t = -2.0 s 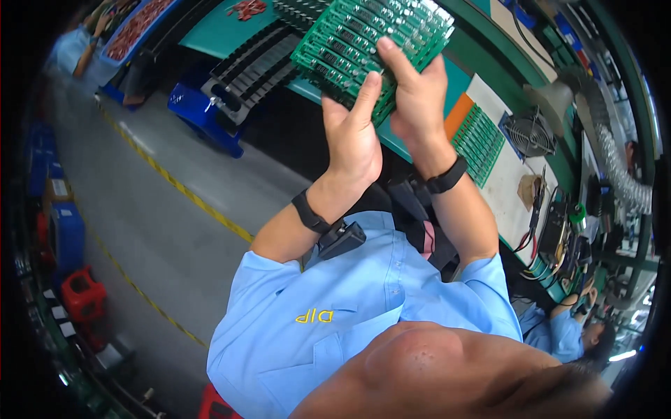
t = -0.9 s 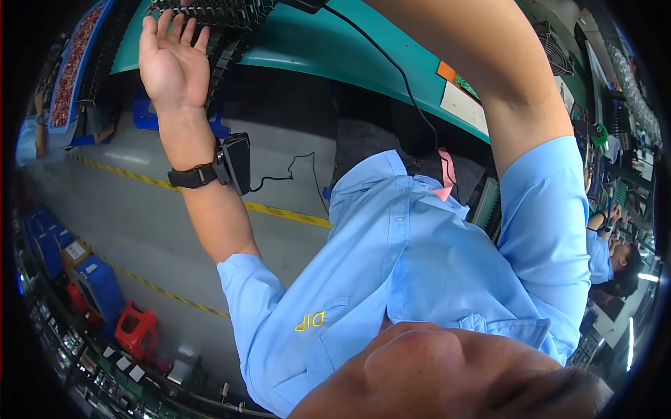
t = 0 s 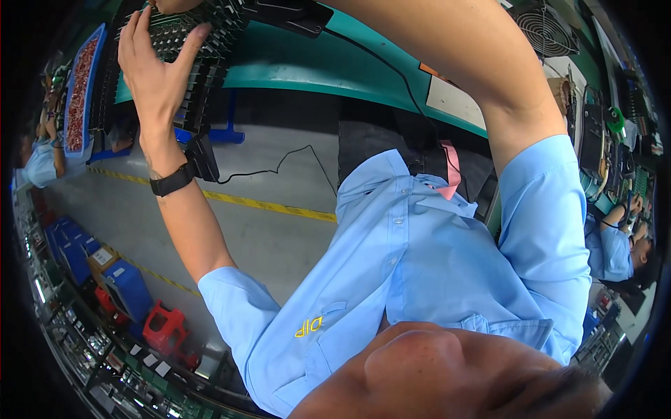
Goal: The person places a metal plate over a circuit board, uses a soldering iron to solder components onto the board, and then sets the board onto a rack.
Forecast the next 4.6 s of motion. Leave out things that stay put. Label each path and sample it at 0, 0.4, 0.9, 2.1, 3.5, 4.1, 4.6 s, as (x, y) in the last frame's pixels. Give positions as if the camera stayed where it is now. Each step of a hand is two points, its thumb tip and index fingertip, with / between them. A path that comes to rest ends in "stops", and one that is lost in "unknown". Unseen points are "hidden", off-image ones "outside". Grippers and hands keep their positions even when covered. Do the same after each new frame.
stack of green circuit board panels: (176, 29) (169, 28) (168, 22) (172, 19) (168, 18) (159, 28) hidden
left hand: (194, 24)/(146, 5) (201, 37)/(145, 15) (197, 36)/(151, 17) (205, 30)/(156, 5) (190, 38)/(147, 16) (209, 40)/(164, 14) (358, 73)/(310, 4)
right hand: (169, 12)/(171, 9) (166, 12)/(167, 7) (165, 9)/(164, 4) (175, 0)/outside outside outside (497, 145)/(500, 120)

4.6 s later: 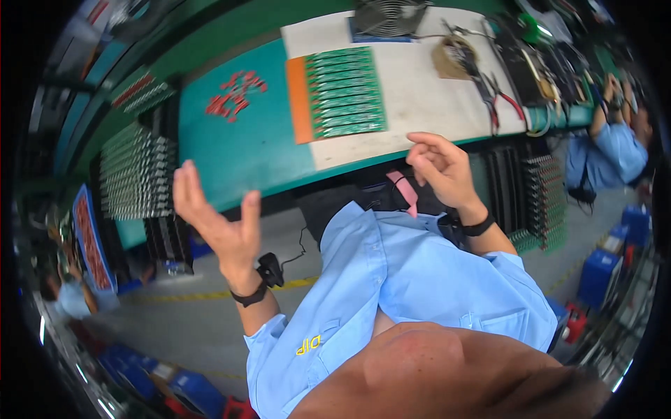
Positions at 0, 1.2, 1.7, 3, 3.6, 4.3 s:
orange backing plate: (300, 101) (315, 97) stops
black soldering iron: (480, 84) (488, 112) (486, 110) (496, 106) (445, 131) (442, 126)
left hand: (255, 184)/(194, 163) (337, 91)/(332, 67) (332, 86)/(326, 64) (344, 98)/(342, 77) (352, 110)/(351, 90) (354, 110)/(351, 92)
right hand: (414, 159)/(407, 133) (479, 128)/(490, 108) (470, 126)/(485, 106) (489, 122)/(495, 102) (434, 157)/(432, 126) (435, 154)/(432, 125)

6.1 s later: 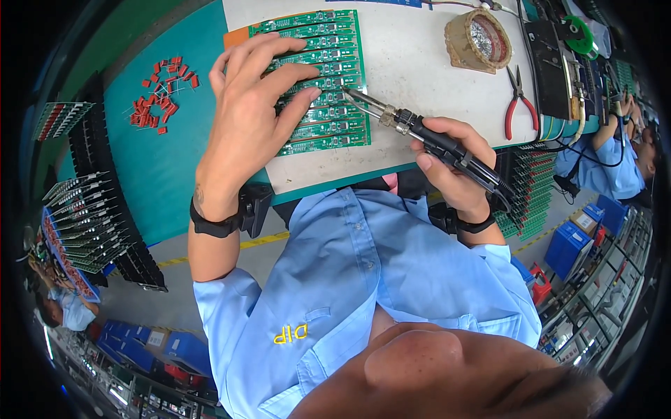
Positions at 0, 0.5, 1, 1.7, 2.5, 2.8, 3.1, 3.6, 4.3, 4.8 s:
black soldering iron: (435, 141) (436, 140) (437, 141) (471, 130) (447, 137) stops
right hand: (416, 158)/(422, 119) (416, 159)/(421, 120) (417, 158)/(423, 119) (471, 171)/(482, 122) (461, 162)/(457, 122) (449, 168)/(451, 134) (448, 166)/(451, 131) (437, 162)/(447, 135) (428, 164)/(446, 138) (430, 163)/(443, 138)

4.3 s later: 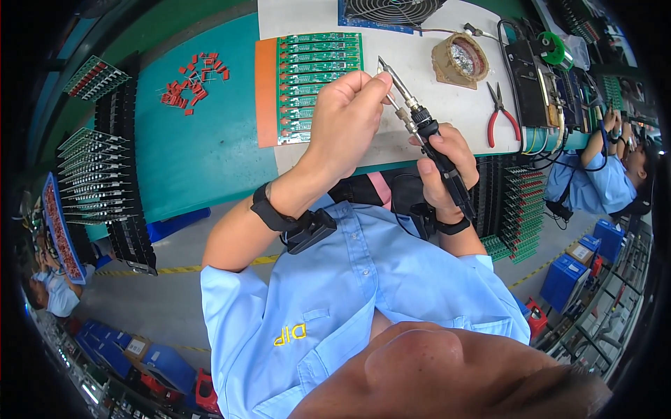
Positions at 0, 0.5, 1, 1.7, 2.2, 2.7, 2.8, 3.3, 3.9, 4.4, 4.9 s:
green circuit board panel: (315, 84) (315, 84) (315, 84) (321, 93) (323, 94) (323, 93) (323, 92) (323, 92) (322, 91) (320, 69) (320, 69)
black soldering iron: (429, 133) (429, 133) (485, 117) (427, 130) (423, 125) (425, 125) (428, 125) (425, 127) (422, 125) (437, 120) (419, 133)
left hand: (387, 74)/(385, 104) (385, 73)/(384, 101) (368, 68)/(380, 89) (311, 83)/(319, 56) (313, 88)/(319, 63) (313, 89)/(318, 63) (313, 88)/(318, 63) (313, 86)/(317, 62) (314, 86)/(317, 62) (326, 72)/(314, 60) (362, 82)/(366, 106)
right hand: (417, 161)/(431, 135) (418, 160)/(428, 135) (462, 139)/(477, 118) (413, 146)/(418, 117) (410, 141)/(414, 113) (413, 144)/(417, 113) (416, 145)/(421, 114) (409, 146)/(414, 116) (410, 143)/(414, 113) (424, 147)/(431, 112) (413, 162)/(419, 128)

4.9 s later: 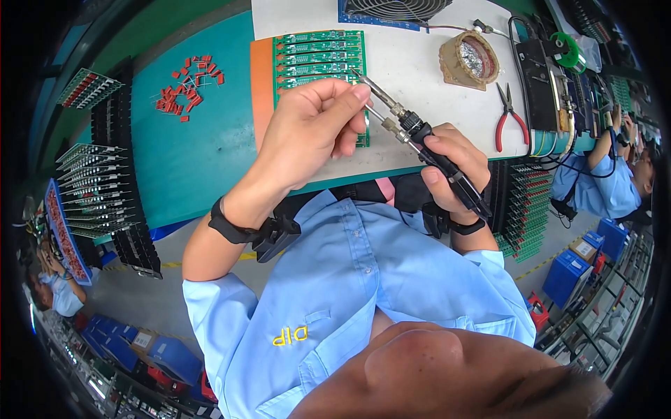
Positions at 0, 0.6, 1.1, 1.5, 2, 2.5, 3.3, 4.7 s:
green circuit board panel: (320, 73) (320, 73) (320, 73) (322, 93) (323, 94) (323, 94) (318, 93) hidden
black soldering iron: (425, 141) (423, 141) (437, 130) (432, 133) (433, 122) (439, 116) (469, 124) (431, 118)
left hand: (364, 88)/(368, 112) (364, 86)/(360, 114) (322, 63)/(326, 74) (315, 93)/(316, 63) (316, 97)/(316, 66) (315, 97)/(316, 66) (289, 76)/(260, 40) unknown
right hand: (417, 172)/(425, 136) (419, 171)/(422, 134) (425, 150)/(430, 116) (422, 150)/(421, 118) (425, 143)/(423, 111) (431, 138)/(429, 105) (458, 134)/(472, 104) (417, 138)/(418, 104)

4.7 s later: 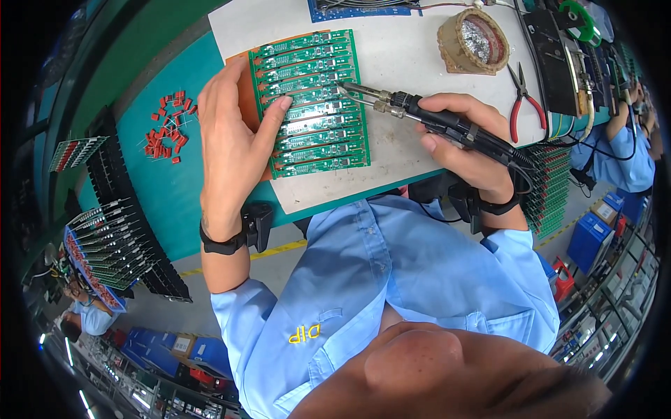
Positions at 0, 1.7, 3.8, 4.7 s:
black soldering iron: (436, 119) (436, 103) (437, 89) (483, 115)
right hand: (423, 144)/(420, 104) (421, 125)/(421, 88) (420, 110)/(419, 70) (463, 133)/(483, 93)

